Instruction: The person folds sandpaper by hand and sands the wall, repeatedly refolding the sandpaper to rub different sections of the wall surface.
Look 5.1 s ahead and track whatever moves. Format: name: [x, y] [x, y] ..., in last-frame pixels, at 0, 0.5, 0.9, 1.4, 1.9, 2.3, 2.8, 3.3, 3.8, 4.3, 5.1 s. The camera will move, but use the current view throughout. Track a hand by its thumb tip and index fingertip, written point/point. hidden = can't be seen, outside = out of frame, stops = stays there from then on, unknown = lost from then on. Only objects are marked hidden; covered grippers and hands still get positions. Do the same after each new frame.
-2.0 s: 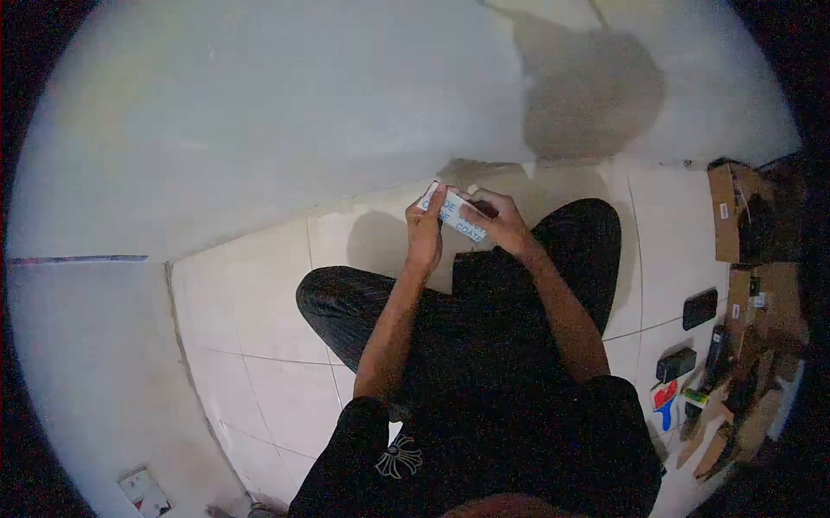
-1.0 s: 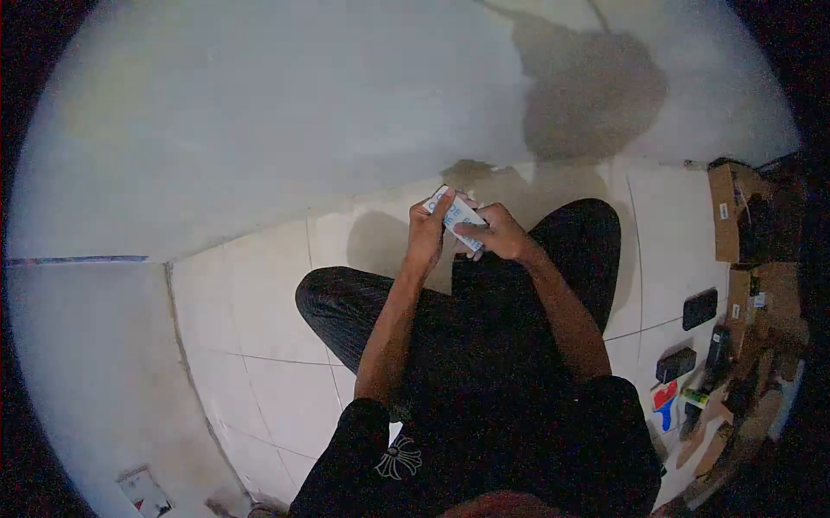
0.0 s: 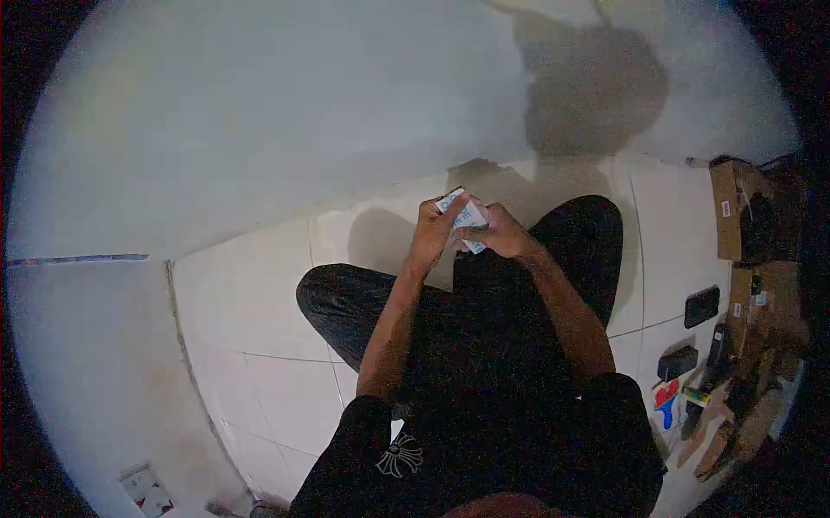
maroon sandpaper with white printed backing: [466, 218] [466, 201] [464, 204] [461, 201] [462, 196] [472, 203] [469, 210] [463, 208] [450, 206] [454, 205] [472, 233]
left hand: [465, 193]/[469, 208] [456, 185]/[455, 178] [443, 190]/[451, 181] [441, 184]/[447, 181] [455, 186]/[454, 182] [462, 193]/[460, 185] [465, 194]/[465, 187] [460, 193]/[457, 188] [443, 188]/[445, 190] [443, 189]/[431, 179] [462, 214]/[464, 208]
right hand: [457, 231]/[458, 207] [457, 221]/[469, 183] [462, 208]/[475, 167] [478, 190]/[481, 179] [481, 196]/[487, 181] [489, 181]/[492, 174] [487, 187]/[491, 184] [483, 187]/[485, 181] [475, 201]/[479, 198] [477, 200]/[483, 196] [475, 217]/[479, 208]

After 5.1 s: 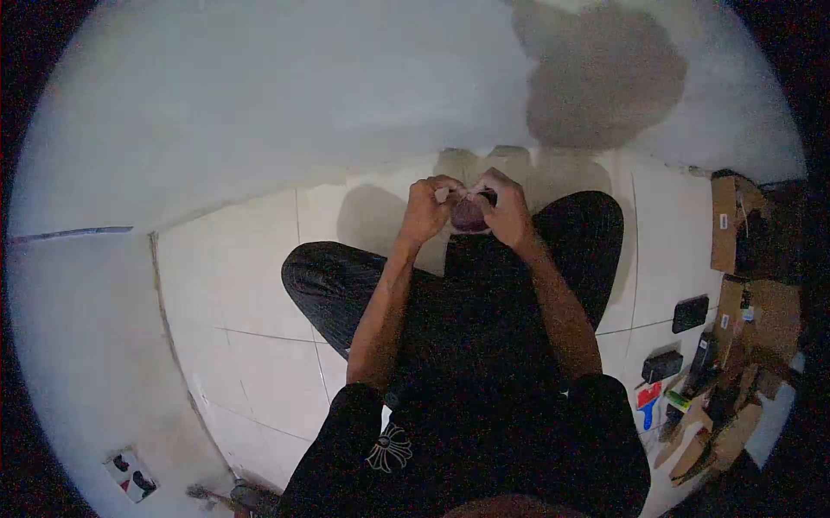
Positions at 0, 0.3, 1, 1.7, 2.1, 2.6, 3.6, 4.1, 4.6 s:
maroon sandpaper with white printed backing: [468, 211] [465, 214] [475, 194] [467, 184] [463, 182] [490, 173] [473, 173] [252, 152] [344, 73]
left hand: [459, 190]/[461, 184] [456, 197]/[458, 194] [451, 173]/[433, 154] [445, 179]/[435, 184] [443, 180]/[436, 179] [454, 176]/[421, 146] [485, 207]/[486, 163] [290, 129]/[234, 123] [386, 83]/[375, 40]
right hand: [473, 195]/[477, 186] [474, 193]/[475, 179] [488, 170]/[496, 160] [478, 176]/[488, 148] [470, 185]/[476, 153] [495, 165]/[506, 145] [487, 168]/[491, 160] [483, 158]/[479, 146] [472, 165]/[476, 149]

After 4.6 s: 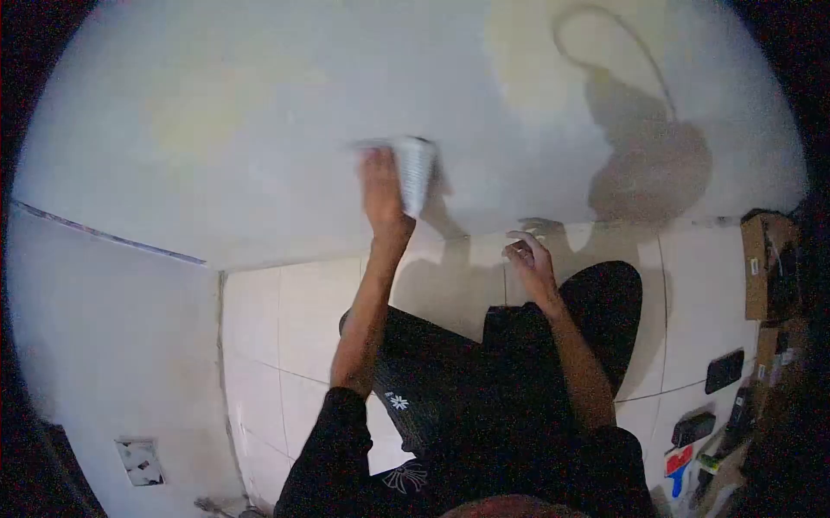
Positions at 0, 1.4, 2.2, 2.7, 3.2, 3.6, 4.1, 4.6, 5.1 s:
maroon sandpaper with white printed backing: [399, 172] [466, 198] [495, 212] [487, 194] [439, 171] [458, 181] [483, 198] [503, 260] [519, 289]
left hand: [432, 180]/[420, 147] [467, 205]/[458, 168] [484, 222]/[507, 197] [485, 204]/[501, 177] [440, 172]/[437, 143] [443, 184]/[453, 153] [462, 203]/[481, 179] [481, 273]/[504, 249] [503, 299]/[518, 282]
right hand: [507, 246]/[511, 232] [535, 255]/[535, 245] [536, 259]/[537, 251] [538, 258]/[541, 248] [539, 253]/[542, 244] [542, 252]/[545, 241] [538, 260]/[541, 251] [550, 256]/[552, 245] [539, 269]/[542, 260]

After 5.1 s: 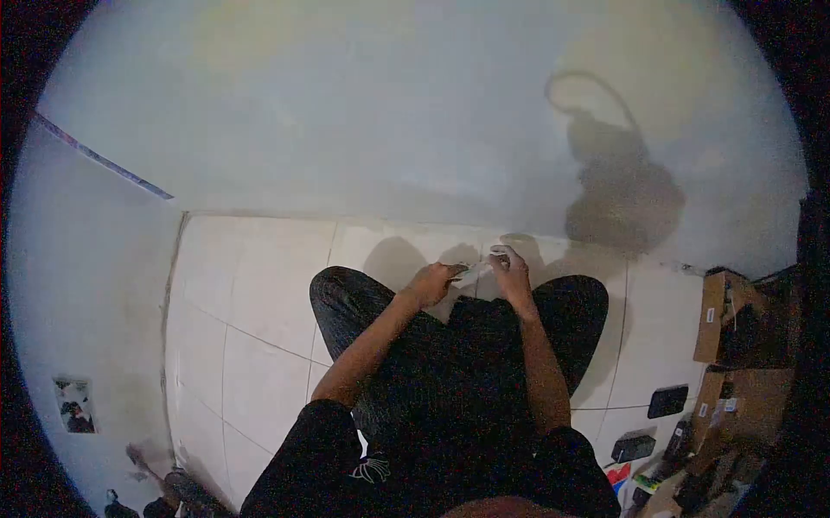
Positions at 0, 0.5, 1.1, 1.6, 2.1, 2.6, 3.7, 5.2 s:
maroon sandpaper with white printed backing: [464, 272] [460, 259] [456, 261] [405, 181] [436, 145] [449, 158] [463, 170] [431, 147]
left hand: [446, 279]/[464, 265] [456, 253]/[458, 239] [457, 253]/[459, 253] [418, 188]/[422, 163] [442, 157]/[452, 123] [452, 174]/[464, 140] [462, 180]/[480, 153] [442, 171]/[453, 137]
right hand: [489, 254]/[493, 247] [489, 246]/[490, 240] [481, 250]/[491, 247] [496, 254]/[507, 239] [495, 246]/[505, 231] [493, 249]/[506, 237] [498, 252]/[506, 240] [491, 254]/[500, 243]

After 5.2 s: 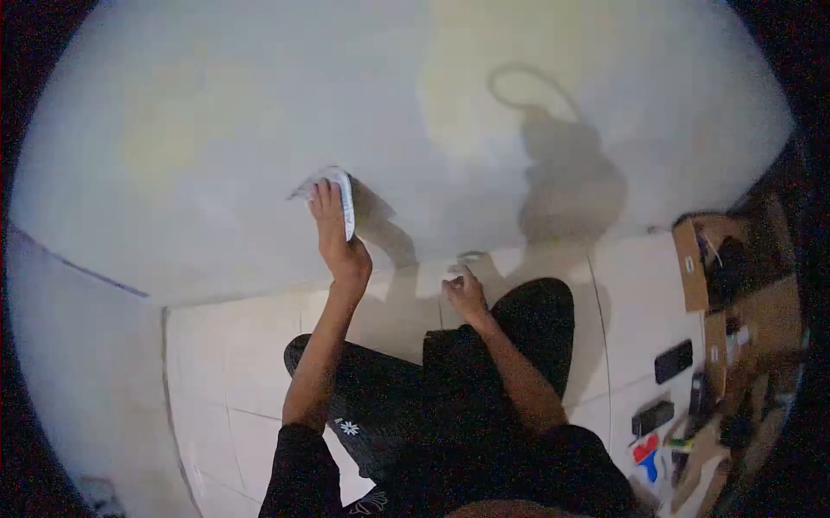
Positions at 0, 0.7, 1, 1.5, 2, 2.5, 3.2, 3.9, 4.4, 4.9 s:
maroon sandpaper with white printed backing: [331, 199] [325, 205] [345, 204] [323, 202] [369, 221] [410, 222] [409, 230] [378, 218] [399, 229] [402, 225]
left hand: [349, 218]/[347, 184] [348, 219]/[344, 190] [342, 219]/[350, 193] [360, 212]/[354, 183] [368, 234]/[375, 203] [396, 238]/[410, 208] [411, 244]/[418, 215] [379, 229]/[386, 199] [386, 240]/[400, 215] [382, 231]/[396, 207]
right hand: [441, 280]/[447, 266] [432, 285]/[443, 273] [434, 285]/[444, 273] [434, 284]/[448, 265] [437, 282]/[444, 267] [451, 281]/[458, 266] [458, 284]/[466, 270] stops

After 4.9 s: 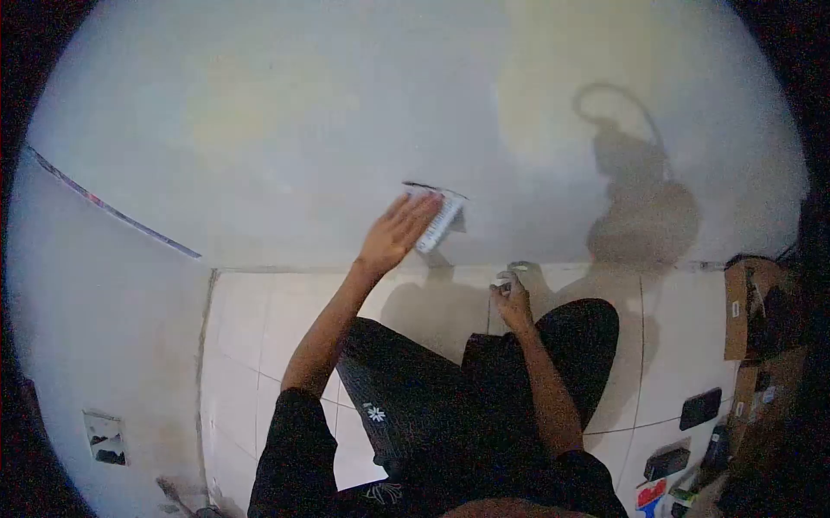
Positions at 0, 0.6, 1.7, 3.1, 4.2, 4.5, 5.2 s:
maroon sandpaper with white printed backing: [432, 215] [420, 215] [434, 219] [447, 222] [422, 217] [418, 217] [456, 225]
left hand: [412, 219]/[427, 197] [413, 224]/[425, 199] [421, 229]/[439, 205] [437, 234]/[453, 207] [420, 231]/[433, 199] [419, 233]/[424, 200] [443, 237]/[460, 207]

